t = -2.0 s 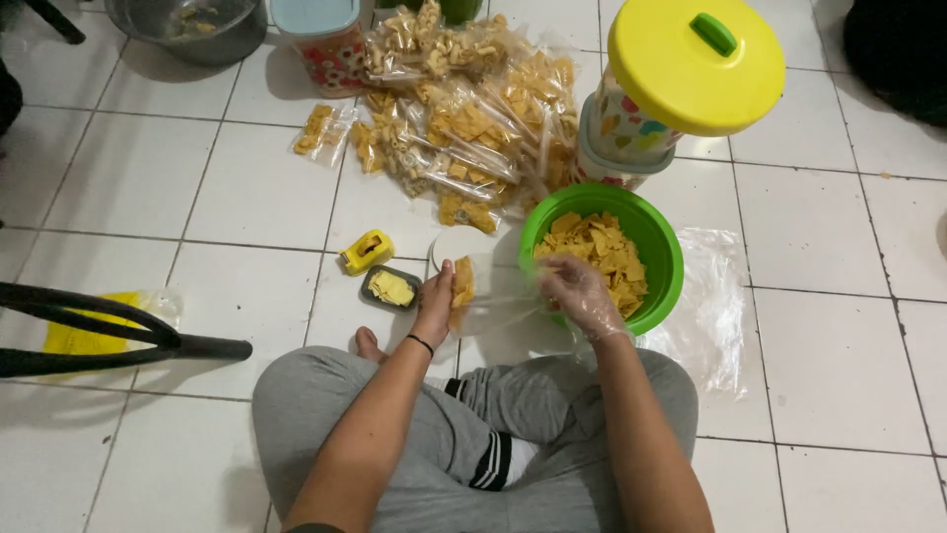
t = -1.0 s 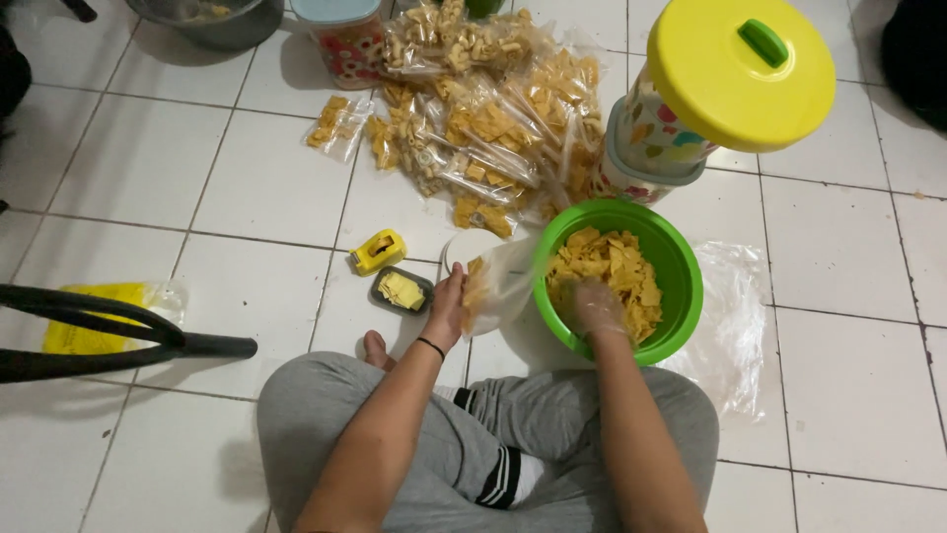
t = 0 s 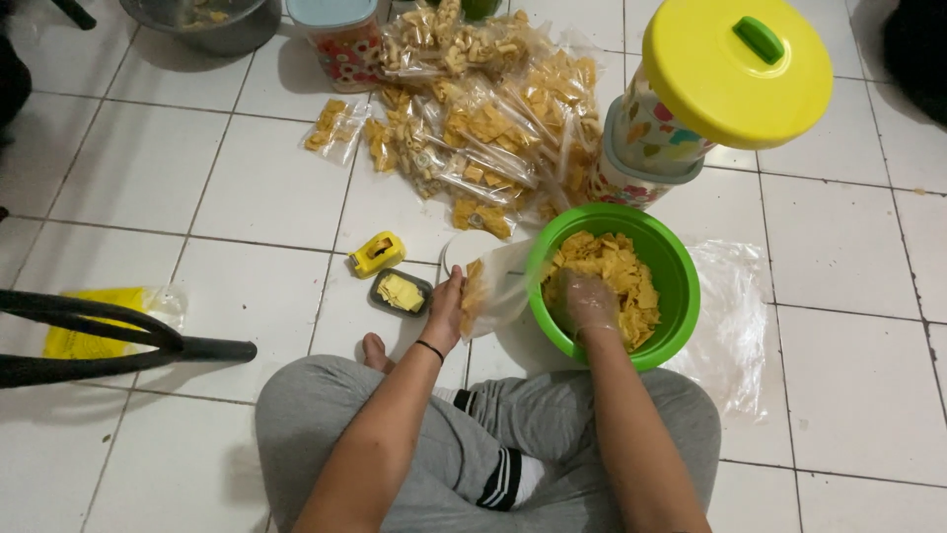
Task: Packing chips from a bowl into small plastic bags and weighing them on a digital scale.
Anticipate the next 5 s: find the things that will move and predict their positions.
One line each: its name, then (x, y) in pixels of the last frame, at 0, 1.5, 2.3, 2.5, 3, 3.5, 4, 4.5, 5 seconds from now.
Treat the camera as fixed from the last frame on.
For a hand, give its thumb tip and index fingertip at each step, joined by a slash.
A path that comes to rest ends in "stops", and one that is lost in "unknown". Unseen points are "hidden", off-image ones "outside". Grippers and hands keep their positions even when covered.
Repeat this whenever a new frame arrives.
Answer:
right hand: (576, 293)/(563, 276) (555, 286)/(551, 270) (566, 299)/(564, 265) (562, 296)/(560, 274) (601, 270)/(598, 275) (559, 287)/(554, 269) (564, 286)/(558, 290) (566, 287)/(567, 288) (564, 285)/(571, 281)

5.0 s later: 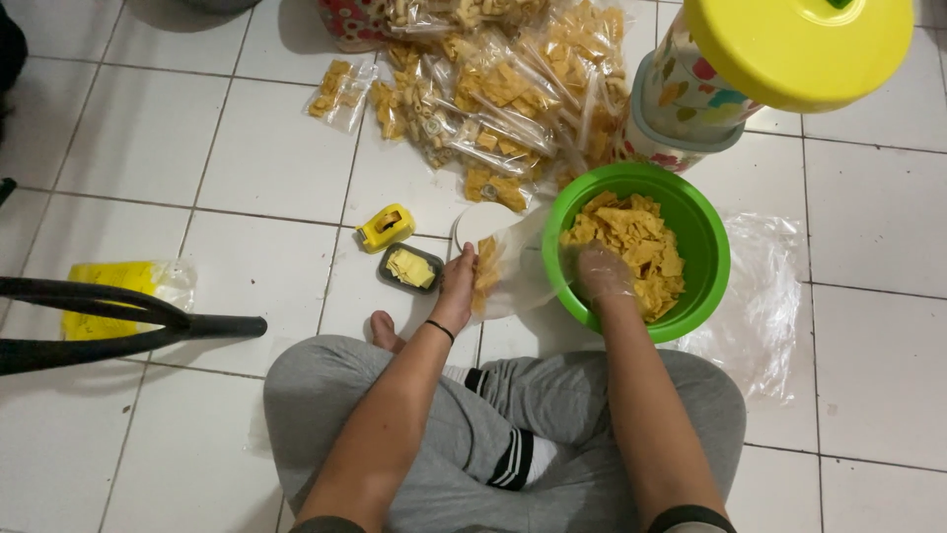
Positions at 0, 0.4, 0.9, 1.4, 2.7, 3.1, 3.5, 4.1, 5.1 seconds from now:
clear plastic bag with chips: (499, 271) (499, 270) (500, 271) (498, 270) (493, 251) (488, 229) (484, 216) (490, 223) (490, 223)
left hand: (468, 244)/(479, 265) (467, 243)/(479, 264) (468, 242)/(480, 264) (469, 244)/(480, 265) (451, 229)/(470, 235) (439, 224)/(462, 240) (432, 224)/(422, 223) (409, 216)/(398, 212) (437, 215)/(431, 210)
right hand: (581, 258)/(588, 253) (583, 263)/(584, 265) (580, 266)/(584, 260) (586, 265)/(580, 262) (537, 277)/(600, 187) (533, 200)/(523, 197) (507, 201)/(495, 199) (547, 192)/(547, 156) (495, 261)/(516, 231)

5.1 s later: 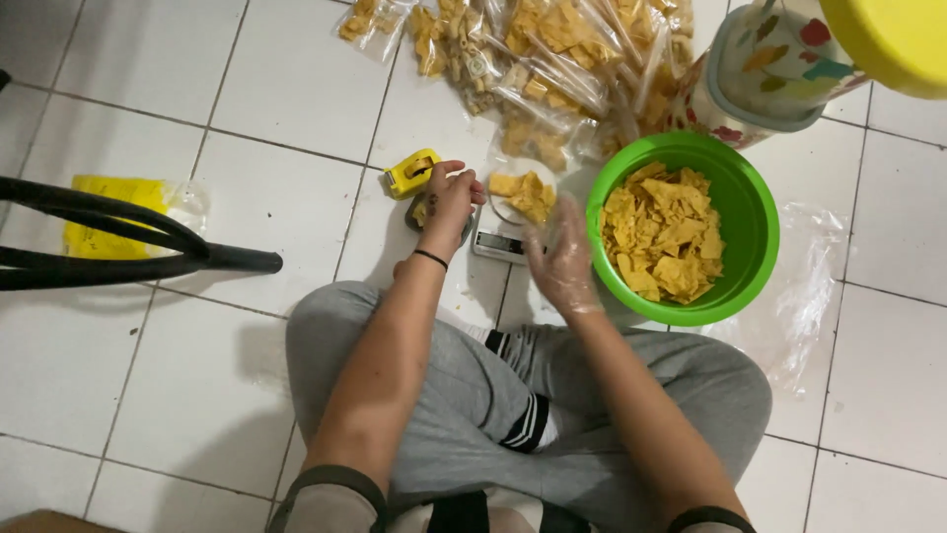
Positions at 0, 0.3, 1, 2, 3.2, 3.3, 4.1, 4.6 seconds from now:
clear plastic bag with chips: (525, 187) (517, 187) (599, 248) (647, 247) (611, 243) (604, 243) (637, 264) (567, 245)
left hand: (470, 174)/(463, 167) (468, 175)/(462, 168) (580, 233)/(566, 249) (615, 221)/(608, 226) (592, 207)/(587, 207) (576, 207)/(575, 208) (631, 251)/(620, 243) (547, 228)/(562, 228)
right hand: (529, 230)/(557, 200) (541, 178)/(572, 187) (616, 246)/(620, 233) (658, 254)/(647, 263) (642, 277)/(647, 252) (618, 290)/(636, 252) (663, 268)/(661, 265) (606, 247)/(617, 227)

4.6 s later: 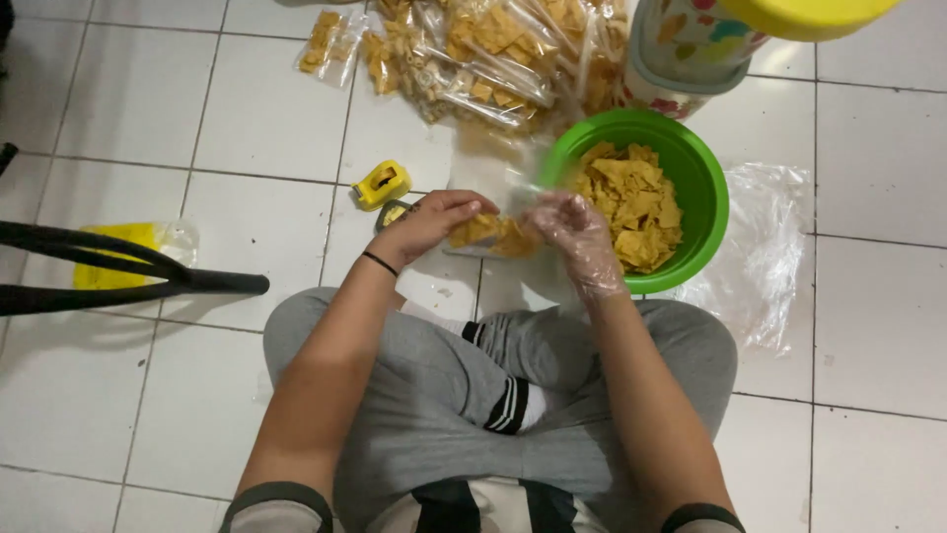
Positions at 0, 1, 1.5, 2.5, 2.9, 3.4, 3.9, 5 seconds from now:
clear plastic bag with chips: (496, 221) (473, 187) (475, 180) (475, 180) (473, 181) (461, 180) (375, 170) (325, 139)
left hand: (478, 208)/(494, 207) (412, 164)/(412, 162) (421, 195)/(424, 193) (442, 200)/(442, 202) (434, 197)/(439, 204) (442, 171)/(448, 198) (333, 150)/(361, 159) (266, 134)/(317, 134)
right hand: (533, 217)/(541, 198) (519, 150)/(523, 146) (532, 217)/(542, 188) (480, 247)/(488, 214) (510, 170)/(552, 169) (484, 178)/(492, 182) (401, 217)/(410, 208) (431, 205)/(432, 203)

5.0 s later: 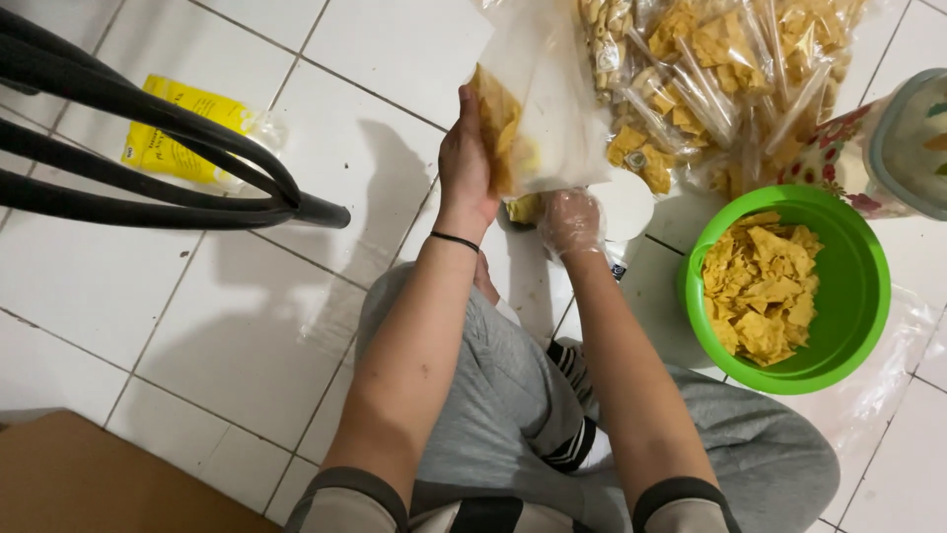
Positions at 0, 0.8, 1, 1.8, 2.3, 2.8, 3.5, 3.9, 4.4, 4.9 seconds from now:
clear plastic bag with chips: (519, 123) (522, 126) (524, 130) (558, 180) (572, 201) (583, 211) (581, 220) (571, 209) (635, 306) (604, 264)
small round packet: hidden hidden hidden (672, 189) (654, 208) (598, 224) (556, 211) (552, 209) (568, 242) (582, 273)
left hand: (460, 94)/(494, 102) (464, 102)/(499, 112) (471, 101)/(488, 112) (514, 146)/(527, 177) (531, 158)/(535, 191) (557, 165)/(548, 200) (560, 169)/(555, 189) (533, 173)/(536, 189) (619, 264)/(618, 272) (570, 217)/(584, 233)
right hand: (551, 209)/(550, 205) (574, 189)/(575, 189) (591, 179)/(591, 175) (682, 192)/(694, 199) (666, 197)/(661, 209) (599, 217)/(617, 227) (654, 237)/(656, 242) (596, 289)/(646, 220) (687, 281)/(682, 289) (665, 309)/(686, 297)

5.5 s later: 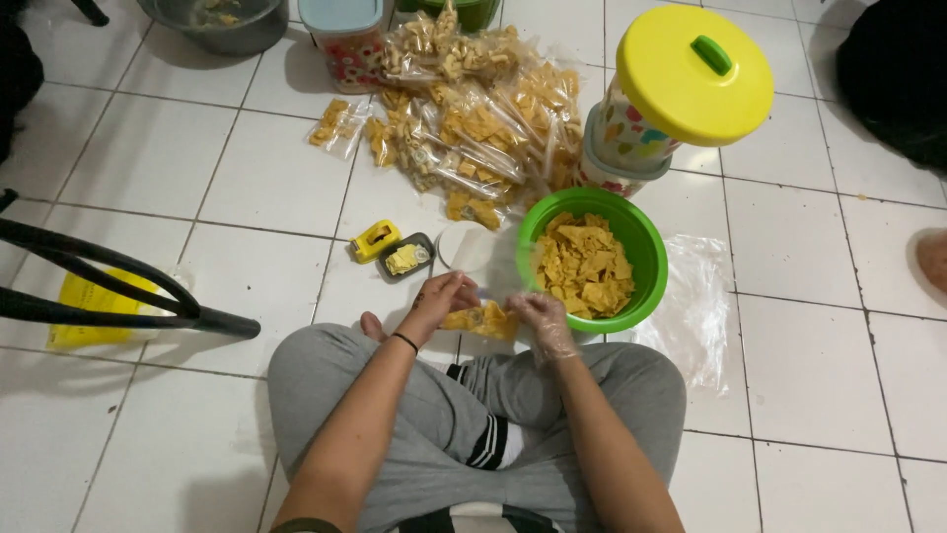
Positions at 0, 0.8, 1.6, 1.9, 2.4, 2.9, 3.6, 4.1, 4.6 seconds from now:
left hand: (459, 273)/(473, 285) (456, 270)/(474, 284) (468, 266)/(478, 271) (462, 261)/(472, 272) (468, 271)/(477, 270) (467, 271)/(479, 266) (461, 271)/(475, 274) (473, 278)/(470, 253) (469, 278)/(472, 273)
right hand: (510, 299)/(511, 299) (509, 304)/(518, 296) (522, 281)/(525, 281) (525, 282)/(527, 279) (524, 283)/(527, 283) (528, 285)/(530, 279) (536, 288)/(533, 282) (522, 292)/(530, 274) (521, 287)/(529, 274)

